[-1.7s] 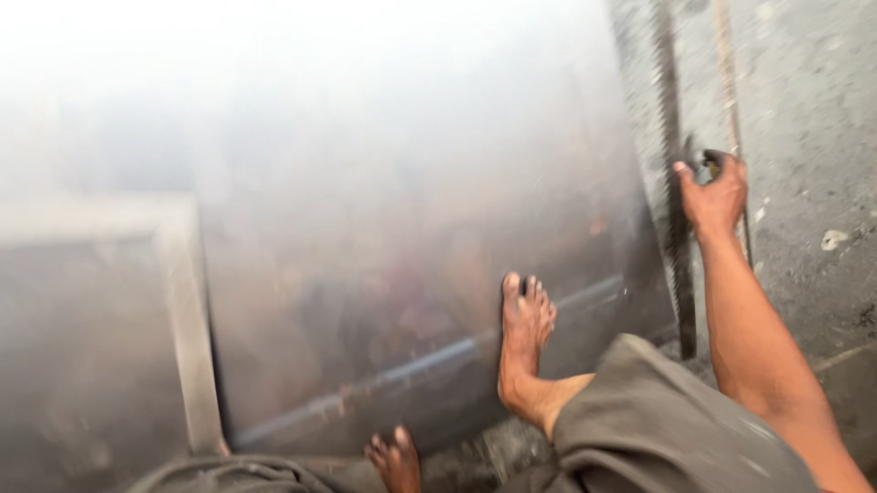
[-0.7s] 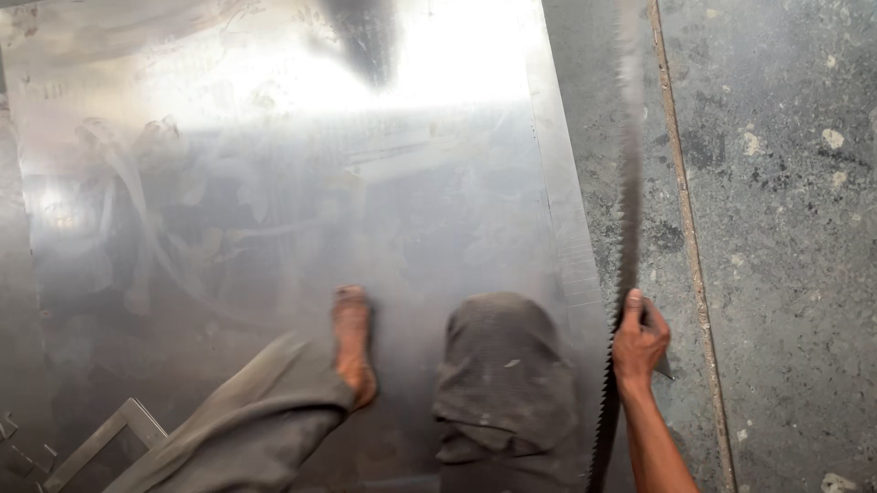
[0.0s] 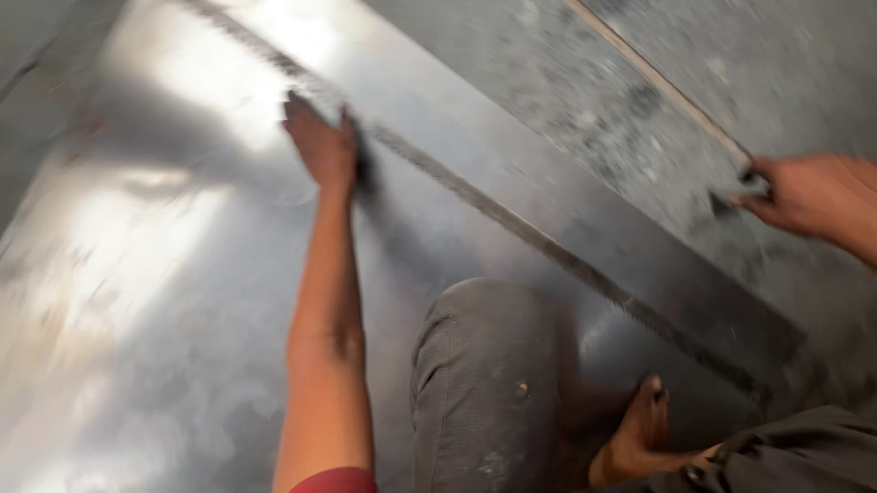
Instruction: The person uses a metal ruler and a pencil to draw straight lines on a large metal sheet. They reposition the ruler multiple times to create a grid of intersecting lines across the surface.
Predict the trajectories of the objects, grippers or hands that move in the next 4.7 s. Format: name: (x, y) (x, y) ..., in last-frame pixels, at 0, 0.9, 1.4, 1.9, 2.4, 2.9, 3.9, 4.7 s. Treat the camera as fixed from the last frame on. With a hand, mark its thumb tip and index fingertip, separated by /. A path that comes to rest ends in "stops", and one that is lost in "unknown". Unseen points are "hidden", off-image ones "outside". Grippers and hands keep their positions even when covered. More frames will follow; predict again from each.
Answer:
long toothed saw-blade ruler: (425, 164) (618, 302) (627, 296) (624, 306) (618, 301) (628, 312) (618, 287) (600, 274)
yellow marking pencil: hidden (780, 446) (804, 462) (797, 454) (801, 454) (748, 378) (629, 207) hidden
small dark triangular metal piece: (721, 205) hidden hidden (873, 347) stops
left hand: (342, 111)/(286, 99) (572, 252)/(540, 239) (581, 244)/(548, 228) (533, 251)/(506, 246) (535, 253)/(513, 260) (564, 251)/(531, 252) (573, 245)/(538, 229) (562, 250)/(536, 229)
right hand: (726, 203)/(752, 179) (771, 436)/(791, 431) (794, 446)/(818, 440) (790, 431)/(810, 428) (792, 432)/(816, 431) (809, 433)/(823, 430) (638, 214)/(636, 208) (567, 229)/(543, 211)

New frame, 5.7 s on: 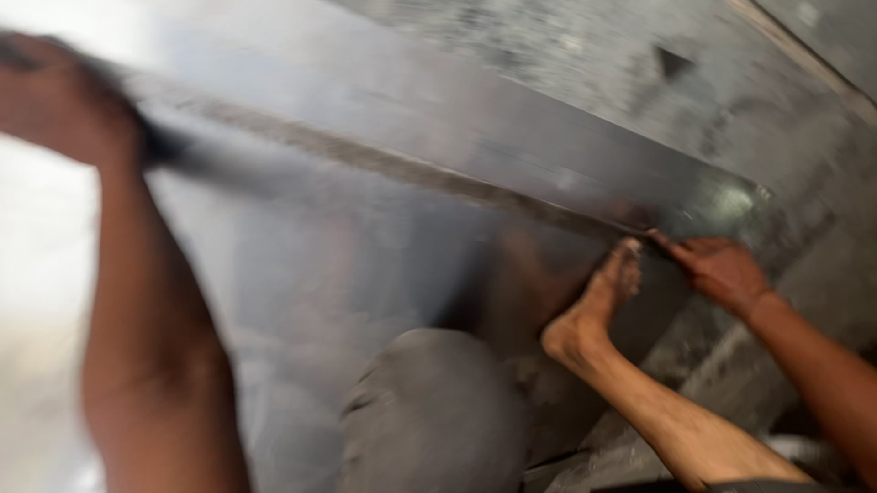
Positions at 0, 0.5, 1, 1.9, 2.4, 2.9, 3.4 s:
long toothed saw-blade ruler: hidden hidden (264, 149) (278, 134) (270, 151) (239, 135) (200, 133)
yellow marking pencil: (655, 242) (599, 218) (580, 261) (621, 256) (609, 264) (609, 240) outside
right hand: (699, 267)/(649, 230) (588, 230)/(618, 208) (566, 254)/(598, 241) (613, 248)/(644, 234) (592, 257)/(626, 242) (595, 241)/(629, 229) outside

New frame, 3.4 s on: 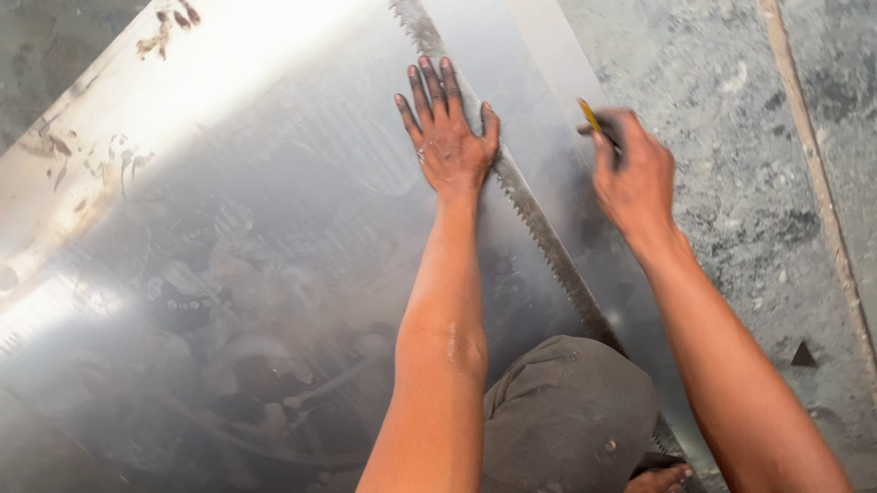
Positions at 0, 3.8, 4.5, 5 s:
long toothed saw-blade ruler: (518, 194) (479, 229) (497, 219) (494, 229)
yellow marking pencil: (591, 118) (632, 456) (634, 445) (639, 451)
right hand: (603, 137)/(601, 121) (620, 439)/(640, 443) (623, 430)/(641, 437) (631, 437)/(657, 443)

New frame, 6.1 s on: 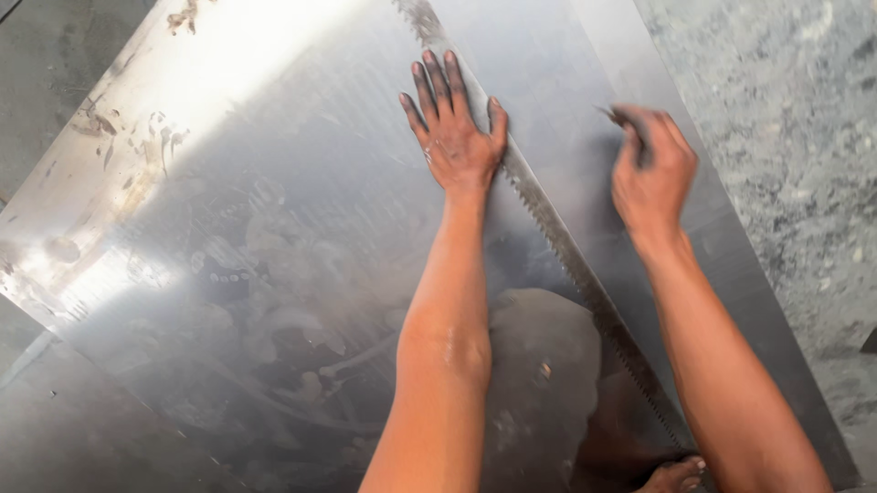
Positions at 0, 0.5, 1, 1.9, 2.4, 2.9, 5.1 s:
long toothed saw-blade ruler: (529, 192) (503, 151) (507, 163) hidden hidden hidden (488, 221)
yellow marking pencil: (614, 118) outside hidden hidden (727, 455) (739, 467) (633, 445)
left hand: (491, 100)/(445, 53) (491, 108)/(449, 67) (484, 115)/(457, 72) unknown
right hand: (632, 131)/(621, 111) outside outside (640, 305)/(605, 267) outside/(737, 464) (735, 483)/(747, 476) (627, 431)/(658, 438)

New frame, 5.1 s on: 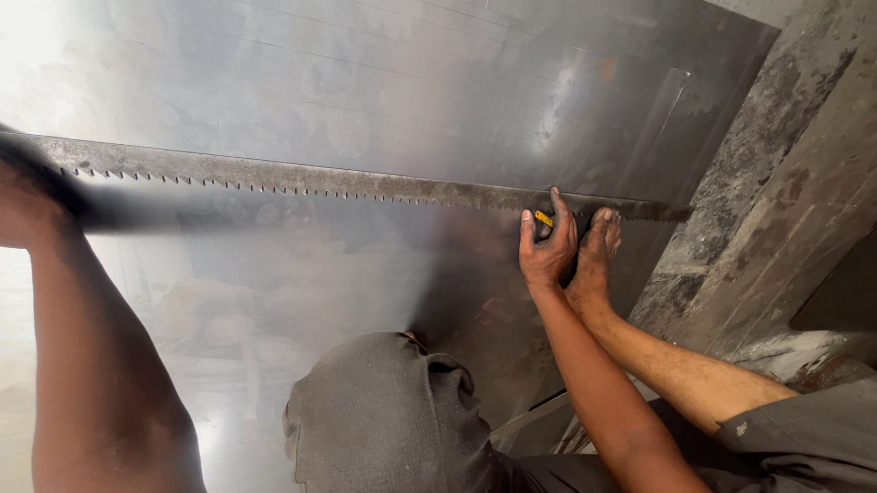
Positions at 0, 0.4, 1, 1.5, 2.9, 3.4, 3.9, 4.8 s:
long toothed saw-blade ruler: (178, 166) (158, 169) (82, 174) (25, 173) hidden hidden (151, 190) (172, 183)
yellow marking pencil: (544, 219) (538, 211) outside outside (579, 195) (531, 222) (516, 226) (534, 231)
right hand: (528, 213)/(558, 190) (529, 215)/(558, 193) outside outside (623, 205)/(562, 182) (525, 224)/(551, 194) (501, 222)/(527, 201) (516, 230)/(546, 210)

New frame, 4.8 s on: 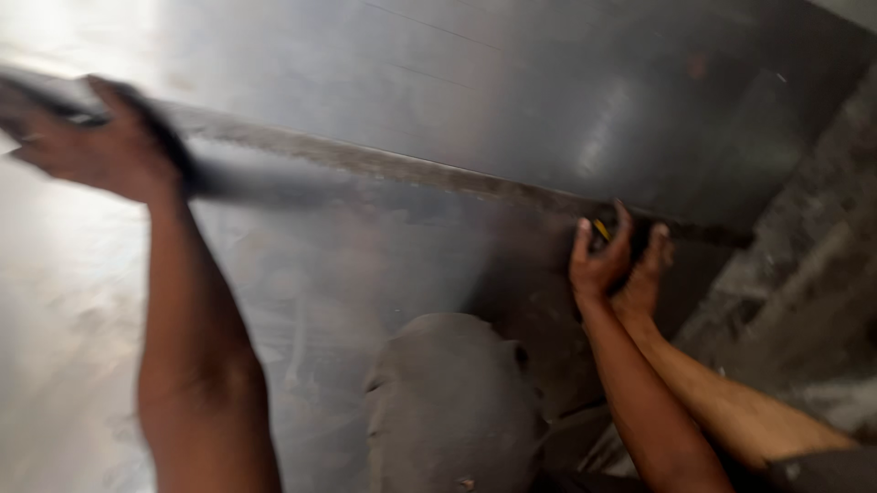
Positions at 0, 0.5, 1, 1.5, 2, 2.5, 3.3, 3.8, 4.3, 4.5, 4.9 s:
long toothed saw-blade ruler: (267, 140) (266, 146) (266, 141) (182, 127) (150, 126) (139, 115) (199, 116) (234, 121) (261, 125) (249, 251) (243, 267)
yellow marking pencil: (602, 230) (599, 233) (596, 228) (371, 59) outside outside (397, 161) (650, 227) (572, 195) hidden hidden
right hand: (583, 227)/(617, 210) (580, 225)/(614, 207) (591, 221)/(621, 204) (380, 67)/(367, 48) outside outside (356, 122)/(295, 108) (684, 245)/(637, 210) (558, 208)/(569, 186) (535, 225)/(542, 203) (471, 243)/(488, 221)

